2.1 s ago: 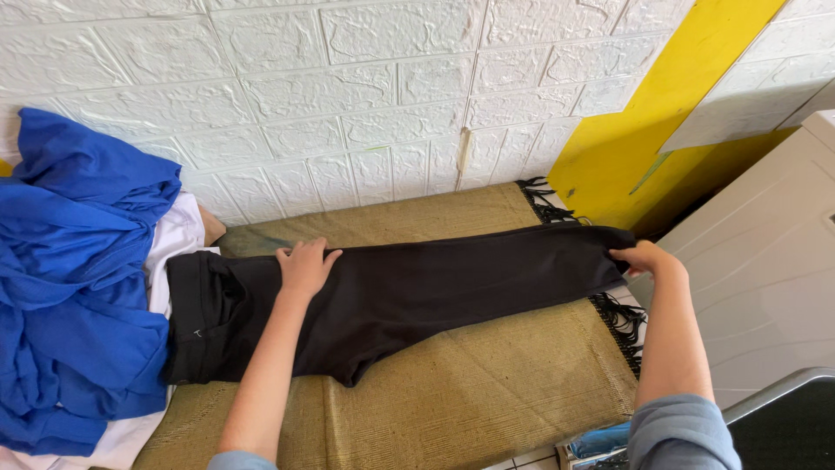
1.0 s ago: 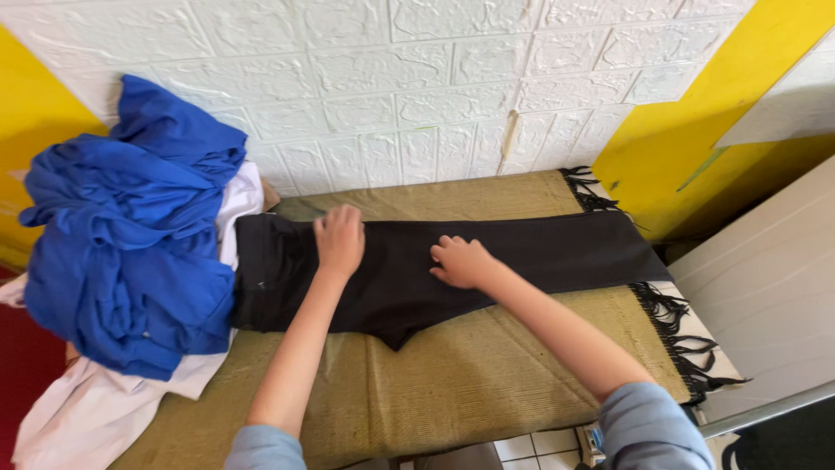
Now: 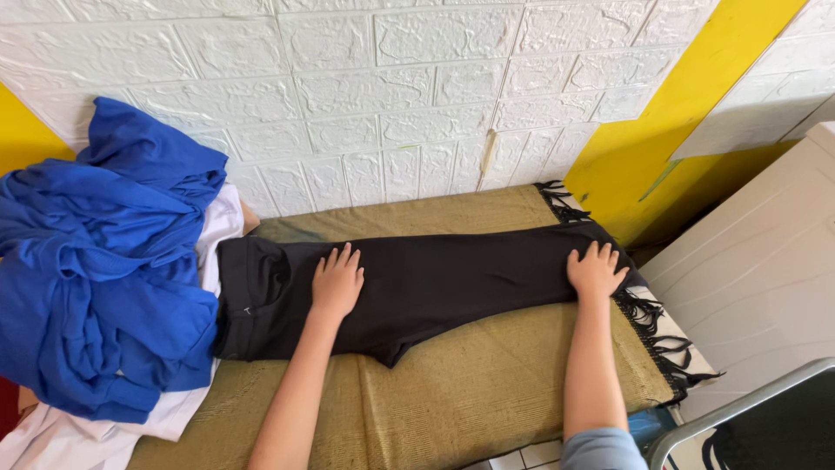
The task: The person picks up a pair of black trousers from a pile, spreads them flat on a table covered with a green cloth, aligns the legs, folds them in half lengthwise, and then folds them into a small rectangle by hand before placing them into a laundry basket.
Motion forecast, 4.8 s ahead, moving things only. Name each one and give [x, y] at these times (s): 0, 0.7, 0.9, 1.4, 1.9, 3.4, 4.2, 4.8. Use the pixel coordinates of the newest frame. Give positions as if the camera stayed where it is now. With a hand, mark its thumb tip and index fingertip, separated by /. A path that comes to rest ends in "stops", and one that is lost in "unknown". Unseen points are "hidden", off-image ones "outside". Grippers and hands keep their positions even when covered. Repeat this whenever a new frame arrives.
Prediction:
left hand: [360, 270]/[358, 249] [487, 272]/[476, 246] [422, 274]/[410, 247] [315, 307]/[308, 290] [276, 283]/[260, 262] [284, 266]/[272, 253] [273, 305]/[251, 331] [271, 292]/[263, 274]
right hand: [572, 247]/[598, 233] [550, 248]/[572, 233] [548, 245]/[570, 232] [451, 268]/[465, 243] [305, 310]/[315, 268] [309, 322]/[310, 277] [386, 340]/[388, 324] [369, 299]/[370, 274]

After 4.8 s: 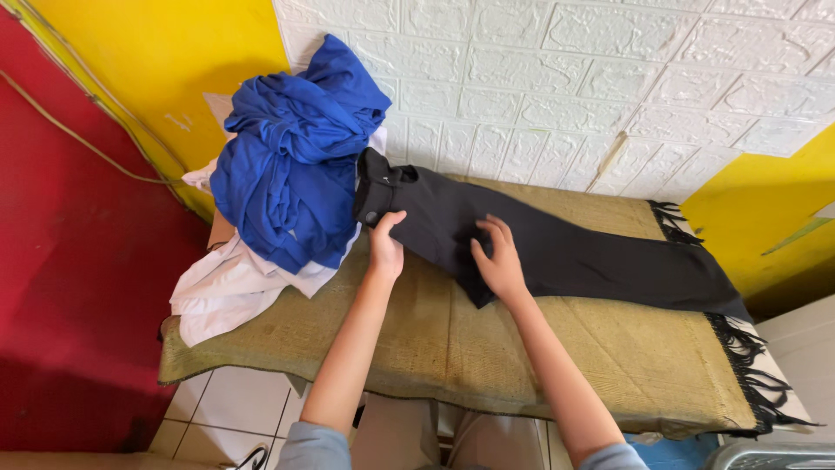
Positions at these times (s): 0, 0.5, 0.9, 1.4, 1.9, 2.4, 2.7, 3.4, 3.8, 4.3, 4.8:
black trousers: [519, 248] [444, 261] [468, 259] [440, 259] [440, 259] [436, 257] [463, 268] [448, 257] [442, 262] [440, 261] [458, 258]
left hand: [398, 215]/[392, 203] [301, 209]/[305, 192] [404, 244]/[383, 228] [492, 264]/[493, 241] [485, 263]/[478, 236] [484, 262]/[477, 236] [468, 239]/[463, 226] [451, 223]/[436, 222] [442, 228]/[427, 227] [440, 230]/[425, 228] [447, 228]/[430, 224]
right hand: [473, 242]/[479, 223] [346, 247]/[367, 211] [414, 253]/[414, 243] [629, 272]/[643, 257] [675, 272]/[696, 269] [673, 266]/[673, 257] [681, 262]/[680, 244] [672, 257]/[684, 256] [658, 257]/[685, 253] [658, 262]/[673, 259] [720, 257]/[737, 251]

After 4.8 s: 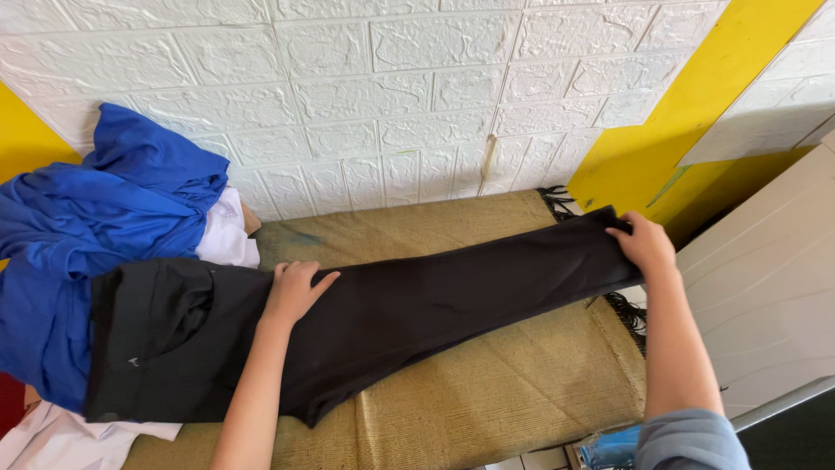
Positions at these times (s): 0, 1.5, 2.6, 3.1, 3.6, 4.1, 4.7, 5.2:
left hand: [335, 275]/[317, 275] [388, 368]/[379, 326] [476, 309]/[471, 281] [524, 311]/[518, 281] [482, 272]/[487, 256] [453, 268]/[465, 262] [451, 295]/[446, 265] [450, 270]/[439, 252]
right hand: [610, 228]/[624, 218] [568, 296]/[577, 275] [614, 272]/[642, 249] [614, 276]/[638, 279] [567, 235]/[577, 223] [493, 223]/[491, 225] [509, 273]/[526, 249] [537, 265]/[536, 247]

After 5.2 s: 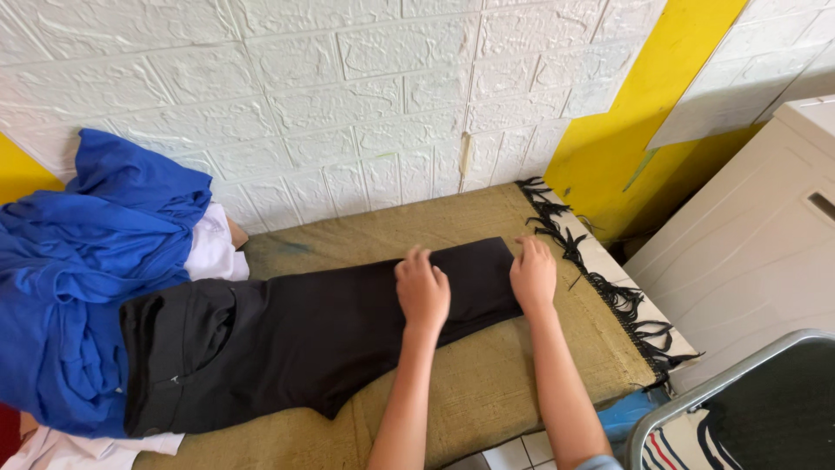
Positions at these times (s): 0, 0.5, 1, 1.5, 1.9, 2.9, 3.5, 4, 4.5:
black trousers: [333, 326] [333, 326] [333, 326] [333, 326] [333, 326] [342, 319] [322, 330] [297, 327] [309, 326]
left hand: [437, 267]/[425, 251] [468, 293]/[452, 268] [475, 273]/[479, 251] [465, 253]/[464, 226] [515, 278]/[495, 249] [405, 347]/[385, 299] [435, 313]/[430, 297] [311, 279]/[348, 279] [335, 307]/[312, 302]
right hand: [521, 256]/[518, 239] [475, 277]/[488, 247] [479, 288]/[492, 246] [533, 254]/[530, 238] [550, 248]/[536, 243] [520, 278]/[531, 285] [474, 246]/[467, 237] [338, 307]/[348, 301] [421, 287]/[435, 283]

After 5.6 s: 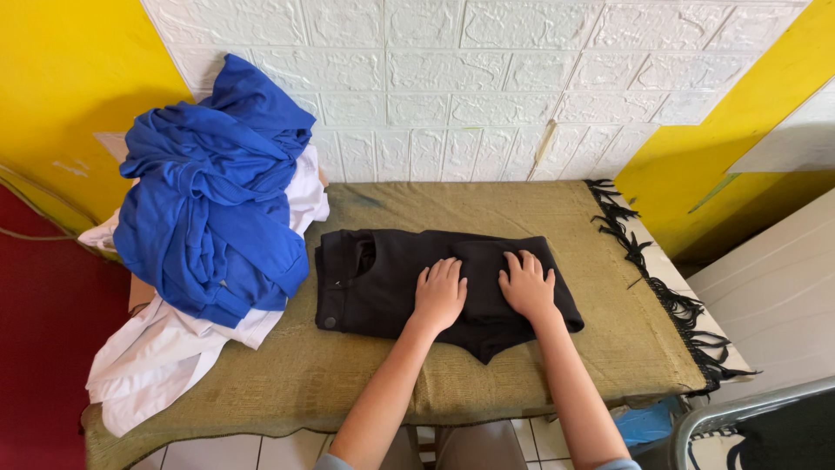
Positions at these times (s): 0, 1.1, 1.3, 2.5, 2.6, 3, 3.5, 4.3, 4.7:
left hand: [464, 282]/[457, 262] [469, 260]/[457, 232] [501, 271]/[497, 241] [487, 275]/[474, 249] [486, 275]/[475, 249] [489, 276]/[476, 250] [486, 303]/[474, 271] [489, 289]/[472, 262] [499, 285]/[471, 259]
right hand: [500, 275]/[507, 253] [515, 277]/[529, 254] [515, 277]/[529, 254] [497, 263]/[510, 241] [488, 280]/[495, 255] [545, 319]/[566, 295] [498, 298]/[509, 270] [569, 284]/[567, 288] [575, 274]/[561, 267]

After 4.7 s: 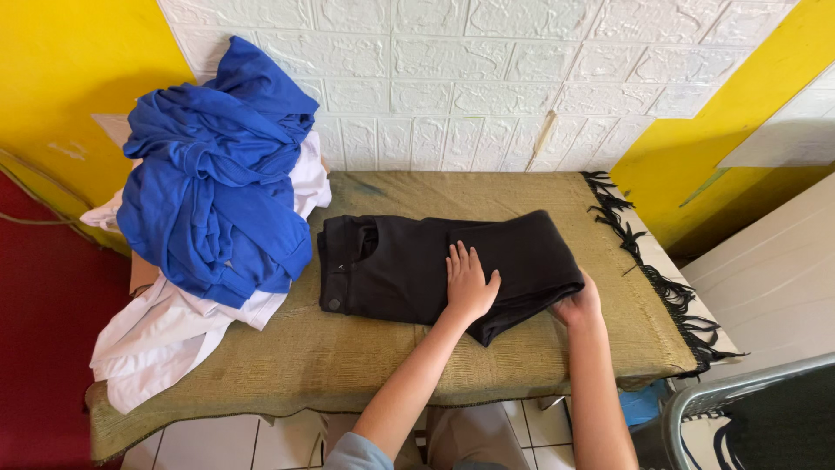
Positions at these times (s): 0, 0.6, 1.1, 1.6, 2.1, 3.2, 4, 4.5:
black trousers: [446, 269] [449, 269] [480, 273] [434, 274] stops
left hand: [497, 272]/[470, 247] [504, 265]/[483, 243] [520, 255]/[514, 241] [426, 234]/[427, 239] [396, 266]/[380, 256] [471, 291]/[466, 268] [442, 280]/[430, 248] [429, 253]/[416, 228]
right hand: [571, 262]/[557, 256] [562, 244]/[544, 231] [589, 230]/[561, 224] [477, 239]/[462, 227] [464, 278]/[453, 262] [471, 287]/[485, 260] [449, 295]/[477, 264] [455, 291]/[474, 264]

